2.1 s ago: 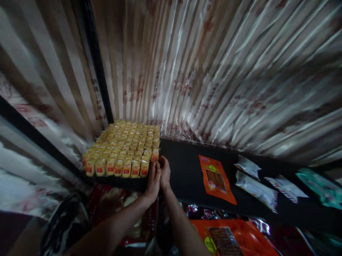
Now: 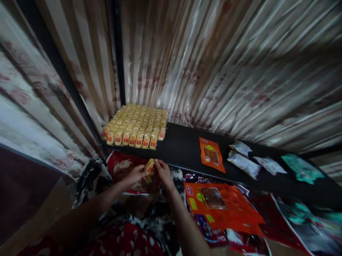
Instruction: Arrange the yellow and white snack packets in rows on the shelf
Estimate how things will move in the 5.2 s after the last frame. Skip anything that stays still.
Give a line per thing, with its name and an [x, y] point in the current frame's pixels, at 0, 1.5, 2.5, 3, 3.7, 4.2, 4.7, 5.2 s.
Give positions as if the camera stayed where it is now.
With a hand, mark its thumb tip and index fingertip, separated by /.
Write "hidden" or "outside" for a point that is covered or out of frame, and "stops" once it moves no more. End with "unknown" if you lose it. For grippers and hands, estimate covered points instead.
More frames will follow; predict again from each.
yellow snack packet with red label: [149, 167] [161, 137] stops
yellow snack packet with red label: hidden hidden hidden hidden [147, 176] [151, 163] [160, 162] [167, 153]
right hand: [155, 159]/[152, 165] [163, 139]/[164, 135] [167, 140]/[168, 136] [150, 186]/[149, 186] [152, 172]/[148, 171] [156, 165]/[157, 159] [166, 162]/[165, 154] [172, 153]/[172, 151]

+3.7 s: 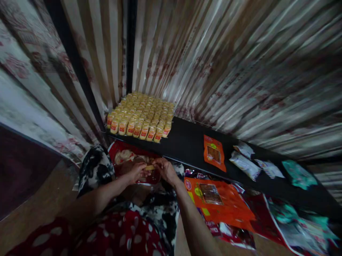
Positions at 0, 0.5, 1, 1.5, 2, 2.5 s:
yellow snack packet with red label: [150, 168] [155, 156] [165, 156] [174, 147] [171, 135] [167, 134]
left hand: [148, 165]/[149, 166] [154, 159]/[150, 153] [160, 154]/[162, 158] [167, 152]/[169, 152] [167, 154]/[170, 149] [166, 151]/[166, 140]
right hand: [156, 165]/[151, 164] [161, 158]/[162, 152] [172, 157]/[171, 148] [179, 148]/[178, 146] [172, 138]/[173, 133] [169, 137]/[172, 132]

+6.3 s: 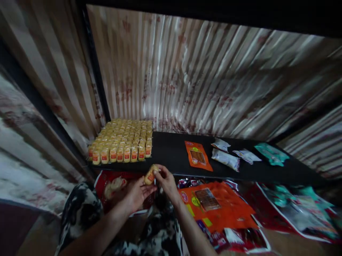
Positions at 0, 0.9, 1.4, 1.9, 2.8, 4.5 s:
yellow snack packet with red label: [151, 175] [152, 154] [149, 152] stops
left hand: [145, 178]/[150, 179] [148, 172]/[149, 167] [148, 169]/[152, 162] [147, 168]/[151, 160] [151, 166]/[152, 158] [151, 164]/[153, 157]
right hand: [155, 171]/[155, 167] [153, 157]/[153, 152] [151, 156]/[152, 151] [154, 154]/[153, 152] [159, 143]/[152, 144] [159, 136]/[153, 136]

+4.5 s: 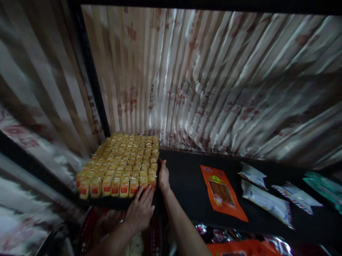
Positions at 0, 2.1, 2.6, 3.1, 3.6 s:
right hand: [165, 160]/[157, 158] [164, 145]/[153, 145] [162, 139]/[154, 140] [167, 145]/[160, 145] [159, 187]/[160, 181]

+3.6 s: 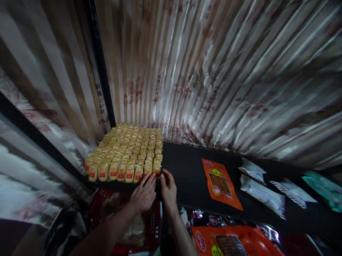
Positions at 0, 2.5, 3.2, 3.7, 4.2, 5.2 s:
yellow snack packet with red label: hidden [135, 216] [140, 215] [155, 190] [155, 177] [154, 174]
left hand: [156, 193]/[157, 182] [129, 216]/[130, 216] [137, 219]/[139, 209] [150, 196]/[154, 182] [145, 196]/[153, 187] [148, 195]/[154, 181]
right hand: [162, 176]/[162, 171] [141, 213]/[143, 206] [148, 223]/[153, 207] [158, 199]/[158, 191] [159, 183]/[159, 176] [158, 182]/[158, 179]

